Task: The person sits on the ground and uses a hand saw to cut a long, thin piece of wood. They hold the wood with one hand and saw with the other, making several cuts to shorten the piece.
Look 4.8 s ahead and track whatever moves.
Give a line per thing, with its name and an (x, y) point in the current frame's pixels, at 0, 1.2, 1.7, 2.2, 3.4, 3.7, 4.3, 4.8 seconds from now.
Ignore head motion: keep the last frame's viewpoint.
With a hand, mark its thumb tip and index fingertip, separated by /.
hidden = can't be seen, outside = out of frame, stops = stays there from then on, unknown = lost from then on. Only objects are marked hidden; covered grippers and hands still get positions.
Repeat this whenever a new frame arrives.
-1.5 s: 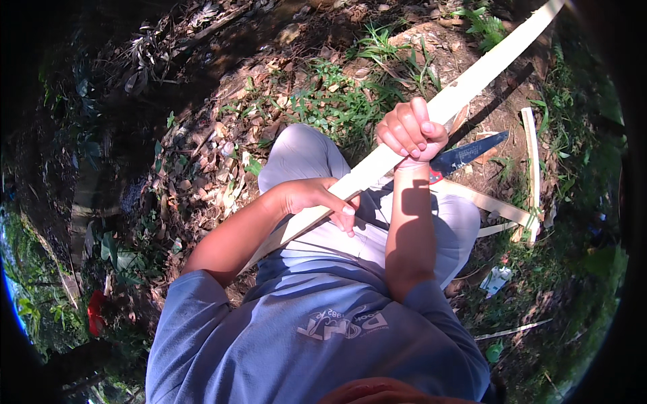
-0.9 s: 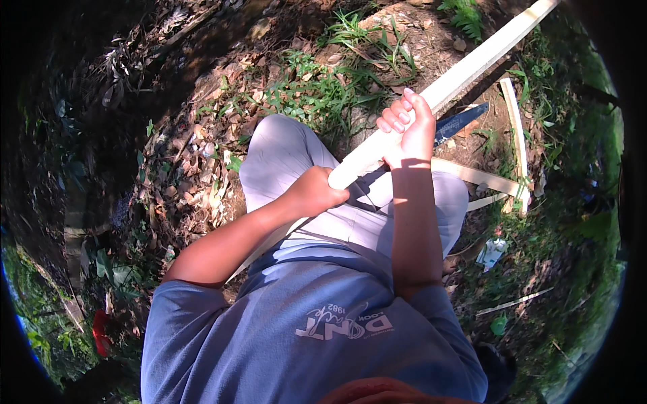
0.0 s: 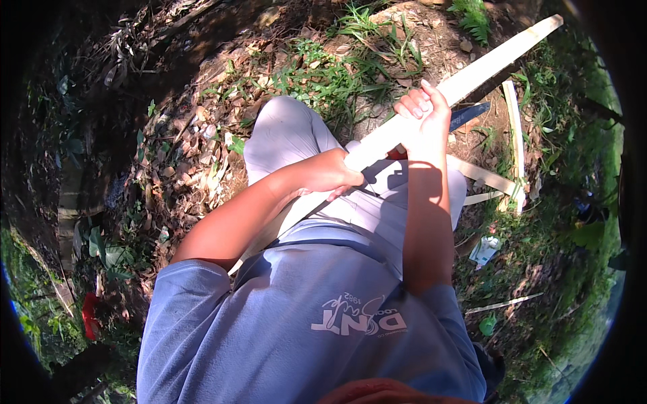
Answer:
pale wooden strip: (450, 92) (519, 143) (525, 117) (506, 76) (480, 85) (462, 67) (482, 122) (509, 104)
pale wooden strip: (275, 228) (194, 247) (228, 236) (218, 237) (275, 237) (274, 235) stops
left hand: (361, 184)/(351, 188) (365, 226)/(366, 211) (359, 211)/(360, 192) (350, 195)/(343, 177) (350, 209)/(350, 199) (354, 185)/(343, 169) (348, 216)/(350, 212) (350, 224)/(334, 218)
right hand: (426, 82)/(430, 98) (498, 145)/(490, 159) (496, 156)/(490, 147) (479, 120)/(473, 114) (463, 79)/(462, 98) (440, 65)/(441, 81) (464, 107)/(460, 126) (478, 98)/(475, 120)

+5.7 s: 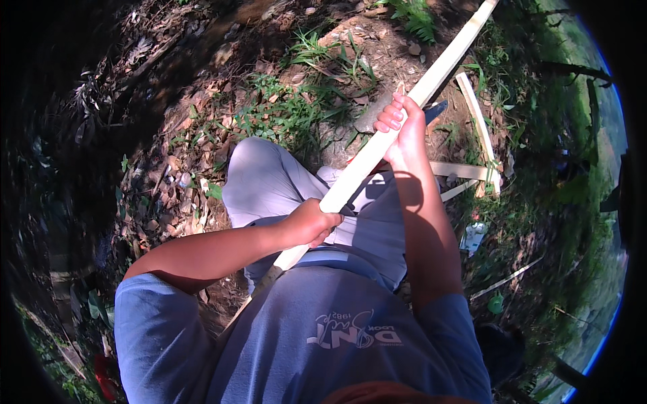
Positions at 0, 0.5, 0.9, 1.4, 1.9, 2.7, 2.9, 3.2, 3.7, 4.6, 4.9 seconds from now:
pale wooden strip: (417, 97) (413, 97) (400, 93) (395, 97) (391, 94) (378, 112) (371, 110) (357, 121) (330, 152) (341, 150) (339, 145)
pale wooden strip: (271, 276) (270, 265) (274, 248) (278, 227) (272, 224) (182, 297) (191, 272) (173, 276) (171, 289) (217, 280) (214, 275)
left hand: (342, 219)/(330, 233) (334, 214)/(326, 218) (316, 200)/(302, 193) (326, 205)/(321, 203) (319, 195)/(313, 197) (306, 207)/(292, 206) (290, 206)/(274, 202) (248, 233)/(237, 227) (218, 245)/(208, 237) (224, 281)/(223, 274) (218, 281)/(219, 276)
right hand: (397, 93)/(403, 107) (387, 102)/(389, 112) (366, 104)/(368, 113) (377, 107)/(379, 119) (369, 104)/(373, 116) (359, 173)/(363, 147) (340, 177)/(339, 148) (328, 163)/(316, 142) (334, 164)/(329, 154) (322, 157)/(318, 149) (323, 158)/(321, 150)

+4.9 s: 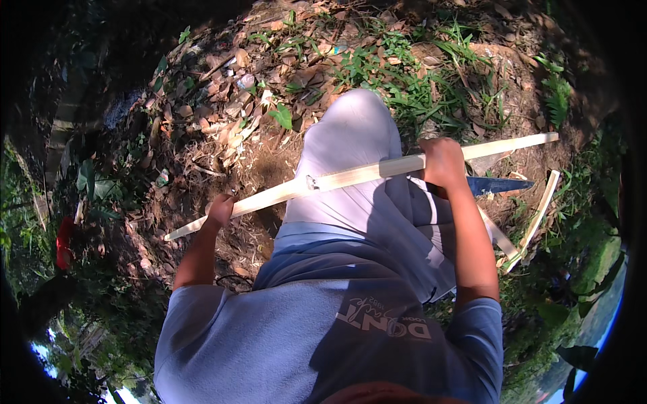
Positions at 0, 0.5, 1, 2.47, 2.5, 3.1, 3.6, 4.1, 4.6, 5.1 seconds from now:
pale wooden strip: (440, 158) (461, 153) (484, 164) (472, 160) (471, 158) (475, 153) (456, 168) (470, 165) (481, 157) (477, 138)
pale wooden strip: (241, 207) (225, 172) (401, 64) (471, 146) (471, 145) (476, 141) (456, 155) (469, 153) (482, 146) (479, 127)
left hand: (234, 205)/(236, 199) (208, 174)/(216, 176) (400, 27)/(379, 72) (327, 213)/(324, 165) (325, 217)/(322, 166) (315, 205)/(326, 168) (310, 218)/(293, 163) (328, 216)/(327, 172) (431, 194)/(427, 149) (389, 164)/(384, 133)
right hand: (425, 163)/(428, 155) (424, 171)/(438, 142) (388, 177)/(383, 154) (493, 150)/(491, 141) (493, 148)/(491, 140) (494, 147)/(491, 137) (503, 142)/(502, 137) (500, 141)/(499, 137) (496, 140)/(496, 137) (491, 134)/(483, 126)

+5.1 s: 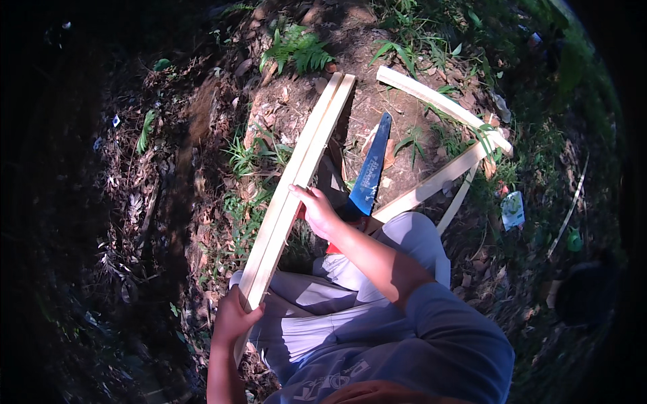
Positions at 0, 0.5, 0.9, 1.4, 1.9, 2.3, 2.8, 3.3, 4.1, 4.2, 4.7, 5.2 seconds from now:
pale wooden strip: (290, 207) (288, 222) (286, 220) (284, 223) (286, 221) (282, 221) (282, 220) (283, 213) (286, 217) (286, 217) (279, 258) (275, 272)
pale wooden strip: (278, 203) (275, 218) (275, 215) (273, 218) (274, 217) (273, 217) (273, 215) (274, 209) (277, 211) (277, 212) (269, 254) (266, 268)
left hand: (263, 309)/(246, 296) (257, 324)/(234, 316) (256, 323)/(235, 317) (246, 319)/(235, 315) (243, 318)/(233, 312) (242, 321)/(232, 311) (247, 310)/(236, 310) (243, 311)/(236, 313) (245, 310)/(235, 310) (246, 310)/(235, 308) (267, 313)/(242, 306) (267, 307)/(245, 302)
right hand: (292, 187)/(287, 189) (274, 231)/(273, 231) (275, 227)/(273, 228) (278, 229)/(275, 229) (273, 229)/(279, 234) (270, 230)/(270, 230) (271, 225)/(269, 227) (267, 229)/(267, 233) (271, 227)/(269, 230) (272, 226)/(270, 230) (286, 217)/(284, 222) (294, 210)/(290, 210)

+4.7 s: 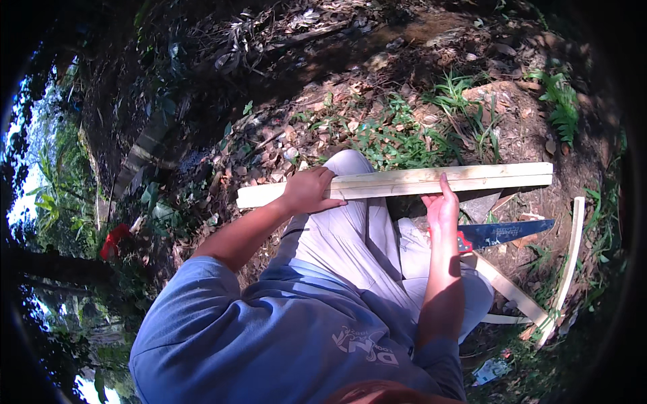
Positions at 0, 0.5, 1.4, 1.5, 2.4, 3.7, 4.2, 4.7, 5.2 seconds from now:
pale wooden strip: (404, 188) (385, 190) (423, 183) (424, 182) (424, 179) (448, 166) (446, 171) (453, 180) (440, 212)
pale wooden strip: (402, 177) (385, 179) (423, 172) (424, 172) (424, 169) (443, 140) (443, 150) (451, 159) (443, 198)
left hand: (343, 205)/(332, 176) (348, 202)/(337, 177) (333, 198)/(327, 175) (332, 196)/(329, 174) (328, 195)/(322, 175) (286, 184)/(278, 162) (286, 190)/(280, 162) (291, 195)/(285, 164) (312, 196)/(307, 173)
right hand: (444, 175)/(435, 174) (452, 178)/(445, 173) (457, 174)/(446, 173) (456, 173)/(446, 172) (457, 171)/(440, 172) (360, 176)/(357, 169) (359, 185)/(358, 179) (369, 187)/(367, 181) (446, 210)/(432, 210)

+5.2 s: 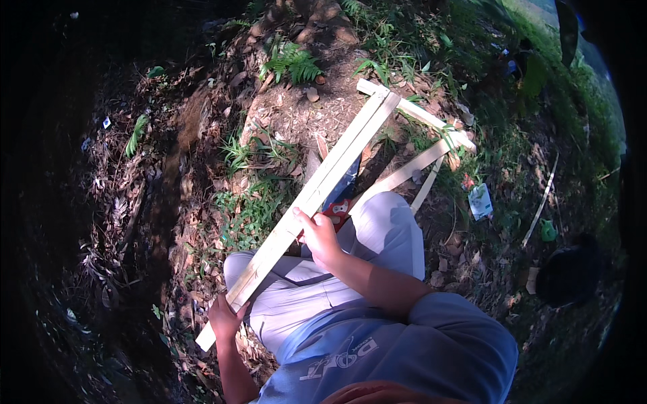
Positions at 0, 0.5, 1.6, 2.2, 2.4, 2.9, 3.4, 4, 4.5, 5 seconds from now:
pale wooden strip: (301, 216) (261, 228) (249, 154) (164, 189) (171, 231) (252, 292) (317, 272) (248, 258) (255, 267) (259, 280)
pale wooden strip: (292, 209) (267, 237) (235, 160) (158, 211) (169, 251) (251, 304) (322, 282) (257, 253) (261, 264) (265, 282)
left hand: (244, 306)/(225, 299) (238, 257)/(230, 250) (265, 220)/(275, 216) (238, 249)/(268, 234) (248, 278)/(273, 242) (314, 299)/(309, 266) (316, 286)/(306, 273) (265, 256)/(252, 253) (271, 254)/(257, 253) (279, 256)/(269, 253)
right hand: (296, 211)/(293, 222) (366, 157)/(352, 155) (268, 297)/(276, 216) (297, 284)/(301, 252) (320, 295)/(317, 264) (352, 302)/(345, 279) (356, 270)/(341, 255) (303, 222)/(291, 199) (336, 230)/(335, 223) (325, 229)/(327, 212)

